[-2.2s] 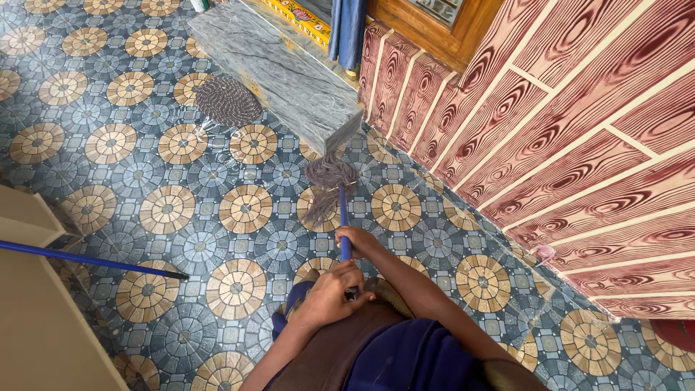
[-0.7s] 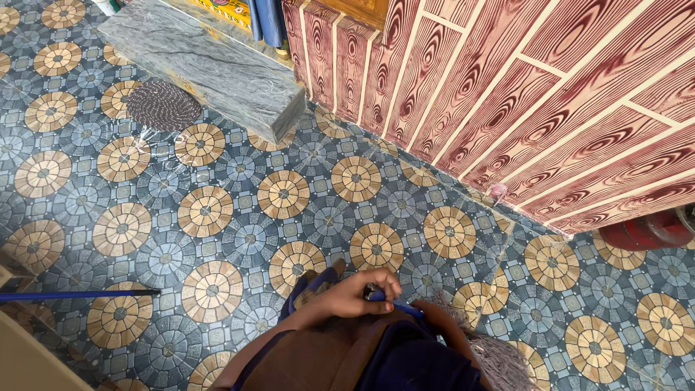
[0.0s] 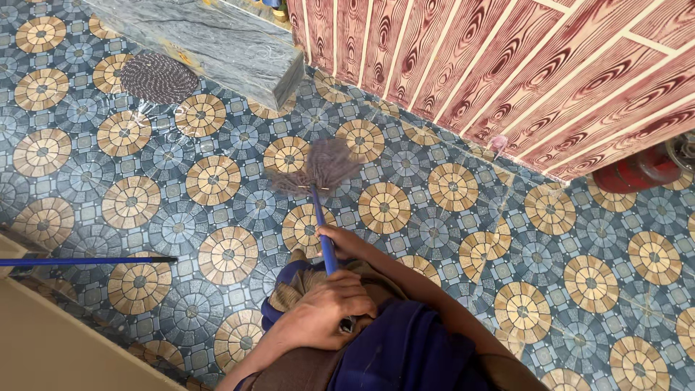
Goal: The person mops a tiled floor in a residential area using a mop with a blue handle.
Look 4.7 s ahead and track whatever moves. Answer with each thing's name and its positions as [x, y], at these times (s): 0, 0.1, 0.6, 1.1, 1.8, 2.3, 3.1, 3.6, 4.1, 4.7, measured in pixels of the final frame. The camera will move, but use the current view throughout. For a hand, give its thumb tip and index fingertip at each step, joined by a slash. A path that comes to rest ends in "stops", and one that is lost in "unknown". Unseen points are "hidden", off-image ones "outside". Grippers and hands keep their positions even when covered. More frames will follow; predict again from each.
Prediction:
string mop with blue handle and grey head: [318, 206] [319, 217] [351, 240] [432, 282] outside [372, 336] [311, 246] [375, 209] [441, 261] [458, 202]
left hand: [364, 325]/[368, 315] [359, 343]/[367, 333] [357, 387]/[359, 375] outside outside outside [416, 334]/[405, 322] [401, 333]/[392, 315] [376, 277]/[365, 284] [399, 222]/[380, 230]
right hand: [319, 255]/[318, 235] [317, 262]/[317, 244] [339, 280]/[340, 268] [401, 301]/[406, 291] [423, 386]/[418, 369] [367, 345]/[359, 338] [374, 294]/[359, 277] [383, 268]/[383, 252] [407, 270]/[415, 259] [420, 214]/[430, 204]

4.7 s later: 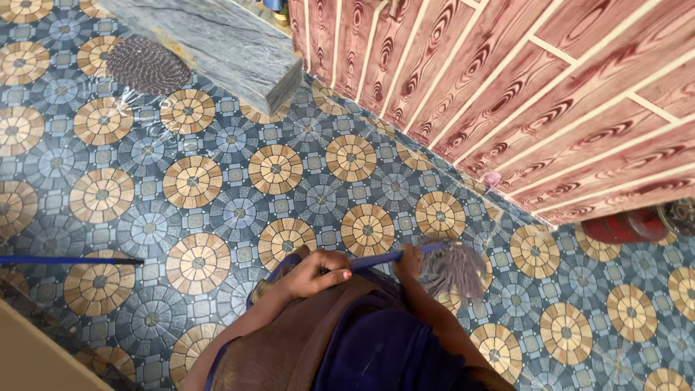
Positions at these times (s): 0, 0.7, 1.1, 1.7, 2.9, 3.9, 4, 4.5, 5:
string mop with blue handle and grey head: [428, 249] [305, 172] [328, 165] [379, 218] outside [318, 235] [341, 238] [377, 287] [255, 347]
left hand: [350, 274]/[328, 278] [344, 266]/[340, 273] [338, 273]/[341, 286] [333, 285]/[340, 304] outside [340, 323]/[335, 331] [343, 321]/[340, 328] [294, 372]/[312, 377] outside
right hand: [391, 247]/[403, 237] [306, 226]/[305, 213] [326, 220]/[323, 214] [354, 249]/[350, 234] outside [320, 266]/[312, 263] [333, 268]/[324, 263] [350, 303]/[344, 289] [288, 343]/[274, 353]

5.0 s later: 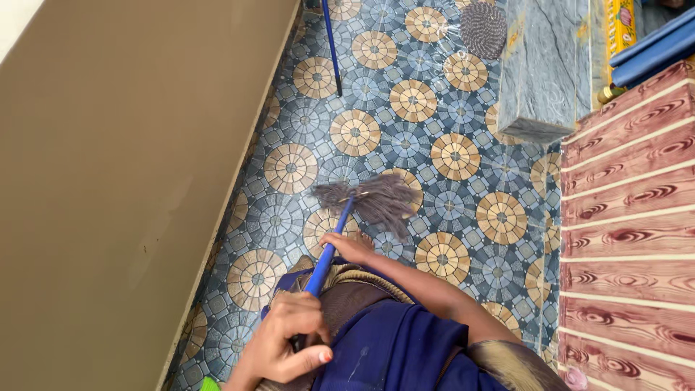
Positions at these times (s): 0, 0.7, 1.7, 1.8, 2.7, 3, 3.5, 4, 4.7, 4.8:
string mop with blue handle and grey head: [344, 216] [366, 159] [517, 240] [518, 246] [419, 83] [407, 84] [452, 86] [497, 134] [402, 125] [380, 132]
left hand: [330, 355]/[320, 342] [419, 236]/[407, 236] [469, 213]/[456, 222] [471, 205]/[457, 215] [486, 143]/[471, 148] [490, 151]/[474, 152] [488, 161]/[471, 162] [479, 151]/[457, 158] [524, 151]/[504, 162] [507, 156]/[496, 164]
right hand: [331, 254]/[318, 245] [353, 205]/[354, 194] [460, 248]/[463, 242] [459, 250]/[462, 243] [411, 141]/[409, 130] [415, 131]/[407, 132] [440, 141]/[437, 134] [454, 175]/[456, 164] [393, 176]/[390, 171] [386, 176]/[380, 173]

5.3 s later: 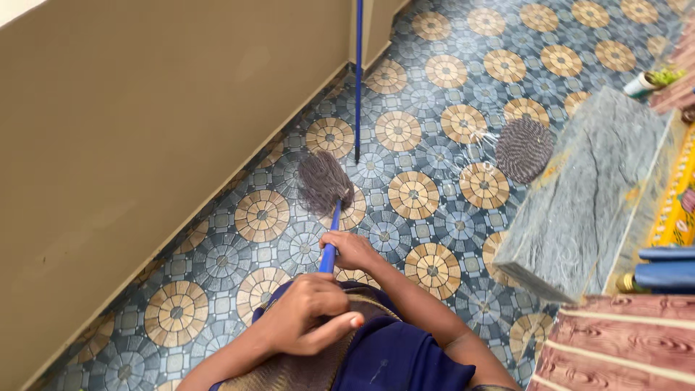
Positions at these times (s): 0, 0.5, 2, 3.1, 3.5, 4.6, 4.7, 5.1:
string mop with blue handle and grey head: [336, 217] [403, 272] [387, 255] [367, 230] [443, 261] [448, 166] [433, 148] [418, 131]
left hand: [352, 320]/[318, 320] [279, 240]/[274, 256] [244, 303]/[262, 315] [316, 289]/[305, 295] [362, 291]/[344, 296] [451, 269]/[422, 253] [453, 251]/[428, 242] [440, 214]/[419, 214]
right hand: [325, 260]/[324, 247] [335, 275]/[347, 264] [347, 283]/[349, 266] [330, 258]/[332, 252] [387, 278]/[392, 269] [414, 214]/[426, 197] [404, 203]/[416, 186] [402, 179]/[408, 170]

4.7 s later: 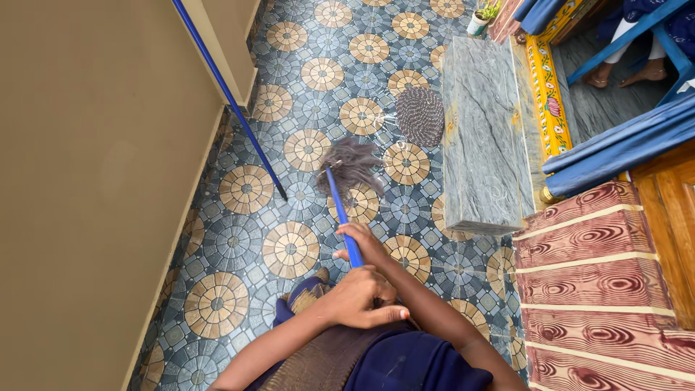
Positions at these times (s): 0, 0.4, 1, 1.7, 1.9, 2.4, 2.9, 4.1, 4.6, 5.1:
string mop with blue handle and grey head: [337, 198] [315, 181] [388, 198] [387, 264] [360, 303] [337, 330] [414, 339] [414, 352] [449, 305] [477, 337]
left hand: [401, 315]/[374, 311] [374, 265]/[354, 271] [385, 277]/[362, 276] [382, 366]/[366, 373] outside outside outside outside outside outside
right hand: [337, 256]/[340, 234] [324, 232]/[325, 220] [368, 241]/[369, 234] [357, 305]/[355, 294] [334, 351]/[333, 337] [325, 357]/[335, 356] [360, 343]/[367, 349] [355, 360]/[361, 359] [397, 322]/[403, 320] [420, 336]/[426, 335]

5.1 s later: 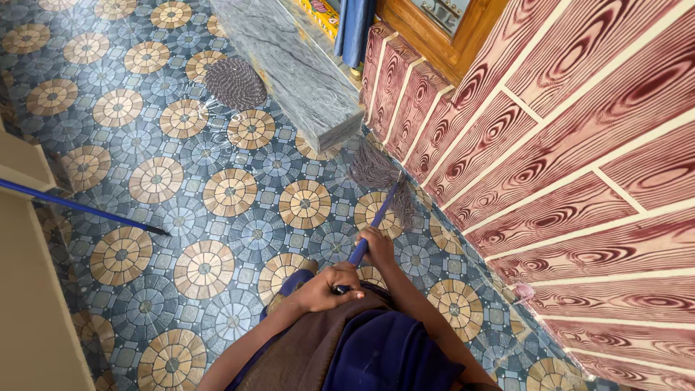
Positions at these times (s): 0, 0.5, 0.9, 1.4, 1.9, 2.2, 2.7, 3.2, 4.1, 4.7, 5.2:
string mop with blue handle and grey head: [383, 210] [377, 244] [411, 317] outside outside outside outside outside outside outside [309, 360]
left hand: [361, 296]/[354, 293] [322, 341]/[318, 337] outside outside outside outside outside outside outside outside outside
right hand: [357, 244]/[360, 239] [344, 274]/[349, 274] [361, 334]/[368, 332] outside outside outside outside outside outside outside [294, 367]/[304, 362]

